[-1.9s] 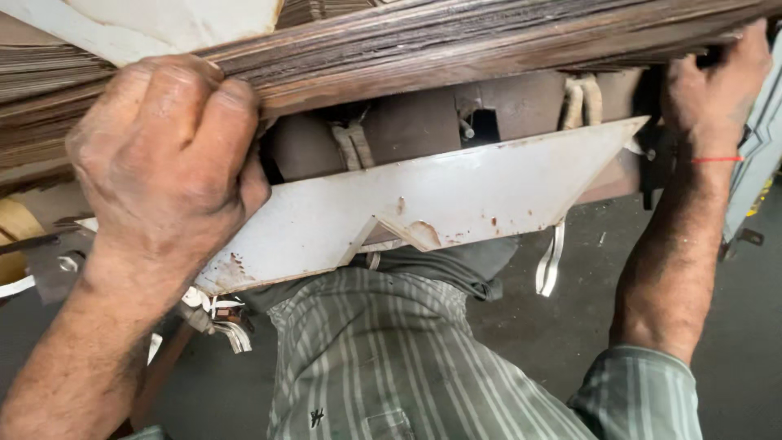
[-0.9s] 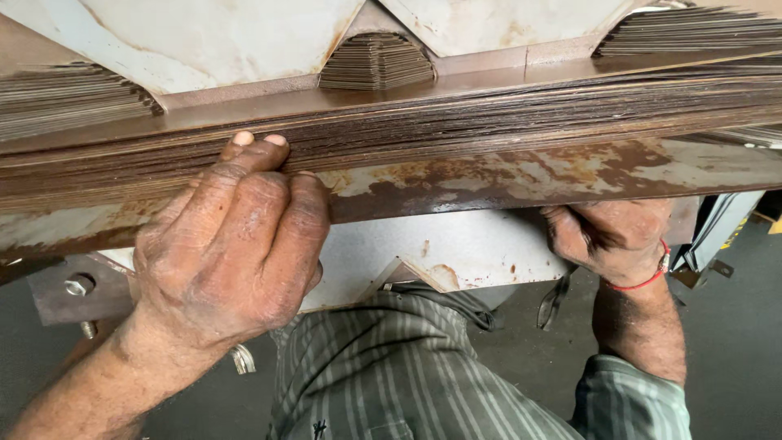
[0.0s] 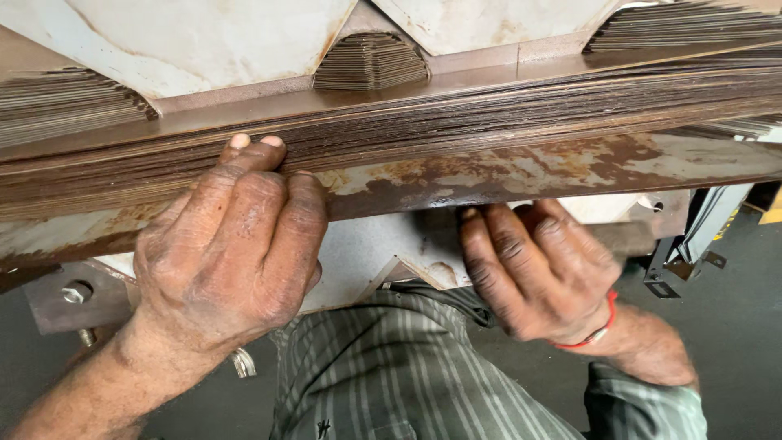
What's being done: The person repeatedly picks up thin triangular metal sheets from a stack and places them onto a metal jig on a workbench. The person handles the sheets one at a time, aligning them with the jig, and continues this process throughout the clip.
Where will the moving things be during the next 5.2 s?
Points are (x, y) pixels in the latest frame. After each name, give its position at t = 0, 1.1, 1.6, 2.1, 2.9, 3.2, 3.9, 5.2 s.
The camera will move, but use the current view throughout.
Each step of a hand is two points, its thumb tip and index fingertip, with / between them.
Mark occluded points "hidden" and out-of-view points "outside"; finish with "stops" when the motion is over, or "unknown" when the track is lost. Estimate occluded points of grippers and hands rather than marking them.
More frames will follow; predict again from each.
rust-stained metal sheet: (403, 186) (387, 167) (392, 137) (372, 155) (358, 159) (364, 147) hidden hidden
pale grey notched metal sheet: (391, 237) (391, 237) (391, 237) (391, 237) (391, 237) (391, 237) (388, 216) (433, 214)
steel knife: (574, 235) (494, 172) hidden hidden hidden hidden (680, 93) (680, 93)
left hand: (284, 194)/(304, 171) (275, 178)/(285, 186) (279, 176)/(300, 157) (71, 194)/(57, 176) (141, 201)/(85, 195) (118, 199)/(81, 194) (363, 273)/(361, 202) (289, 225)/(287, 215)
right hand: (476, 231)/(475, 208) (502, 240)/(512, 200) outside/(777, 46) (611, 181)/(625, 166) (601, 139)/(573, 144) (598, 120)/(601, 126) (429, 278)/(422, 219) (605, 237)/(626, 227)

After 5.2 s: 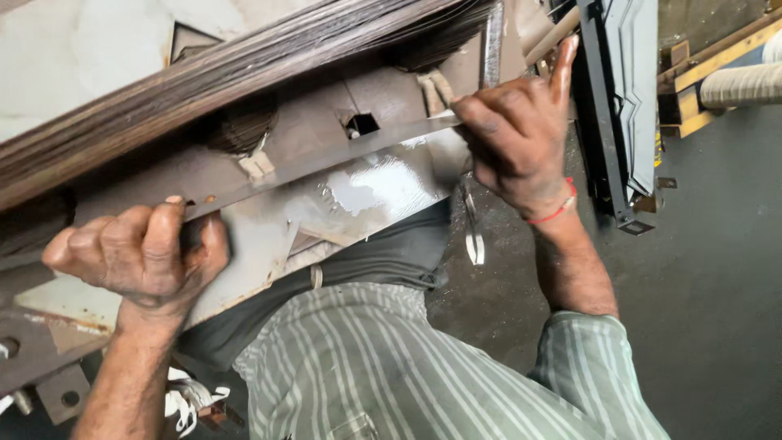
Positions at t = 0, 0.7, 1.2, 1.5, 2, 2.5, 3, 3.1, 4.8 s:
pale grey notched metal sheet: (305, 165) (301, 68) (269, 98) (274, 92) outside outside (397, 2) (390, 6) (259, 118)
left hand: (196, 225)/(181, 208) (372, 73)/(371, 12) (337, 61)/(365, 19) (329, 77)/(359, 31) (425, 12)/outside outside outside outside (147, 148)/(152, 145)
right hand: (442, 126)/(444, 106) (469, 33)/(522, 0) (474, 51)/(500, 37) (473, 47)/(500, 37) (469, 42)/(485, 37) (471, 36)/(486, 27) (465, 40)/(484, 21) (471, 37)/(490, 20) unknown

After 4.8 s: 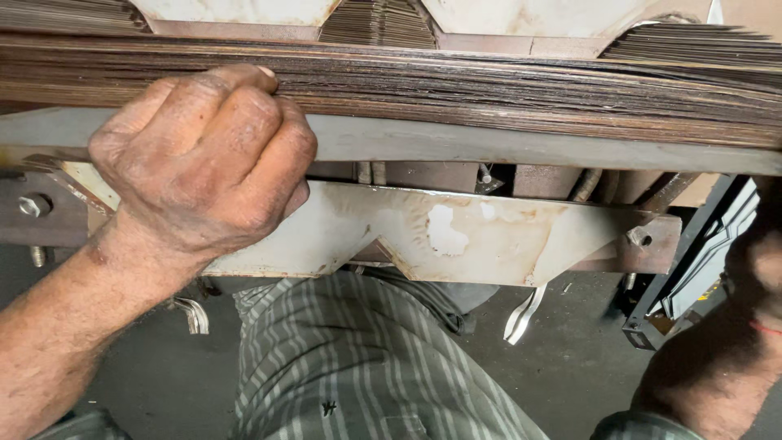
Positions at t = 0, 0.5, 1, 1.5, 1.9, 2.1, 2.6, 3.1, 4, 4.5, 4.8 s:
pale grey notched metal sheet: (403, 139) (399, 123) (381, 109) (378, 117) (359, 99) (360, 106) hidden hidden hidden hidden hidden
oil-stained notched metal sheet: (385, 218) (385, 218) (385, 218) (385, 218) (385, 218) (385, 218) (384, 205) (389, 208) (315, 229) (247, 206) (220, 222)
left hand: (269, 119)/(277, 123) (274, 99)/(278, 86) (230, 106)/(232, 104) (229, 120)/(236, 122) (228, 107)/(240, 106) (220, 118)/(235, 108) (361, 254)/(363, 173) (355, 252)/(356, 174) (35, 222)/outside (10, 238)/outside outside

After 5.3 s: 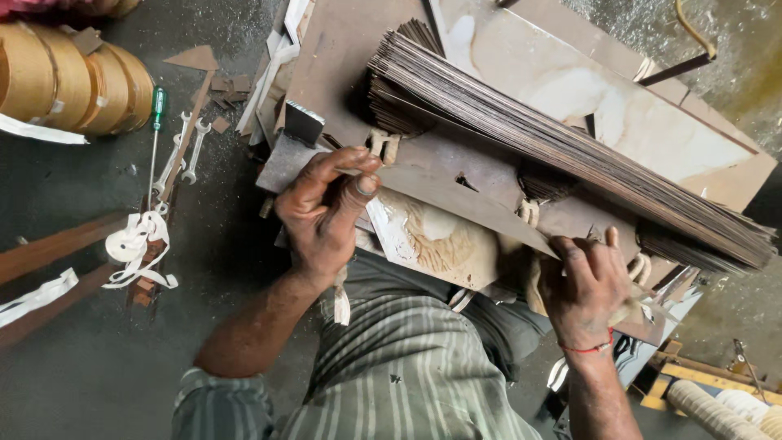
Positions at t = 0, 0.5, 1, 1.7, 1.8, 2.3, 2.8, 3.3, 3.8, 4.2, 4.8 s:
oil-stained notched metal sheet: (507, 222) (482, 142) (458, 112) (451, 112) (448, 115) (430, 111) (424, 115) (450, 105) (434, 138) (491, 129) (552, 186)
left hand: (378, 181)/(368, 153) (327, 144)/(276, 18) (349, 164)/(344, 52) (341, 145)/(336, 133) (335, 146)/(330, 134) (332, 131)/(314, 124) (335, 136)/(315, 127) (339, 121)/(310, 113) (347, 139)/(322, 128) (317, 91)/outside (319, 15)/(357, 48)
right hand: (537, 251)/(549, 233) (506, 152)/(501, 122) (491, 131)/(483, 105) (484, 104)/(478, 91) (479, 98)/(476, 93) (436, 103)/(460, 86) (422, 114)/(455, 94) (439, 101)/(466, 90) (450, 127)/(456, 93) (486, 140)/(506, 67) (598, 231)/(628, 222)

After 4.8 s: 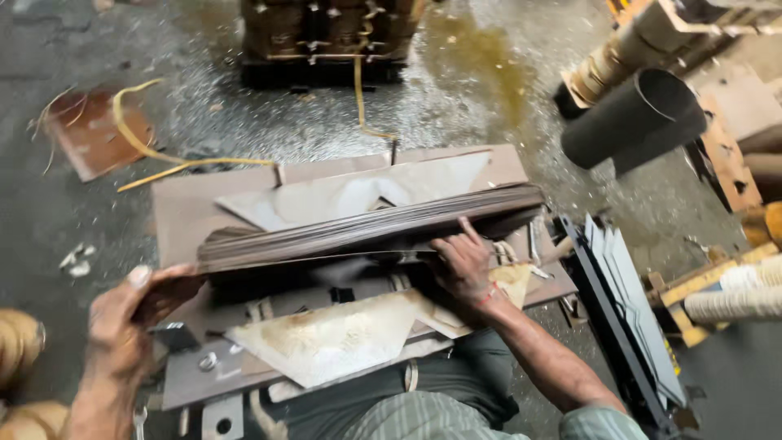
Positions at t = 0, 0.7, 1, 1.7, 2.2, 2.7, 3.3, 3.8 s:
oil-stained notched metal sheet: (367, 255) (406, 232) (402, 231) (383, 234) (382, 241) (379, 238) (387, 235) (387, 233)
right hand: (426, 257)/(431, 240) (438, 236)/(435, 218) (438, 239)/(439, 209) (424, 232)/(435, 204) (424, 230)/(430, 205) (428, 228)/(421, 204) (433, 224)/(425, 206) (434, 226)/(430, 208)

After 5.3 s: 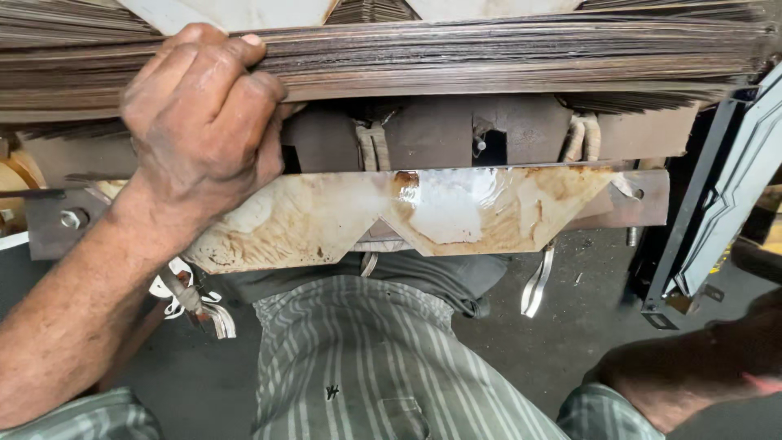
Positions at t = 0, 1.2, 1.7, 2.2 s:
oil-stained notched metal sheet: (379, 94) (356, 95) (337, 91) (308, 86)
left hand: (262, 106)/(262, 92) (251, 101)/(267, 86) (256, 83)/(262, 95) (266, 74)/(260, 99)

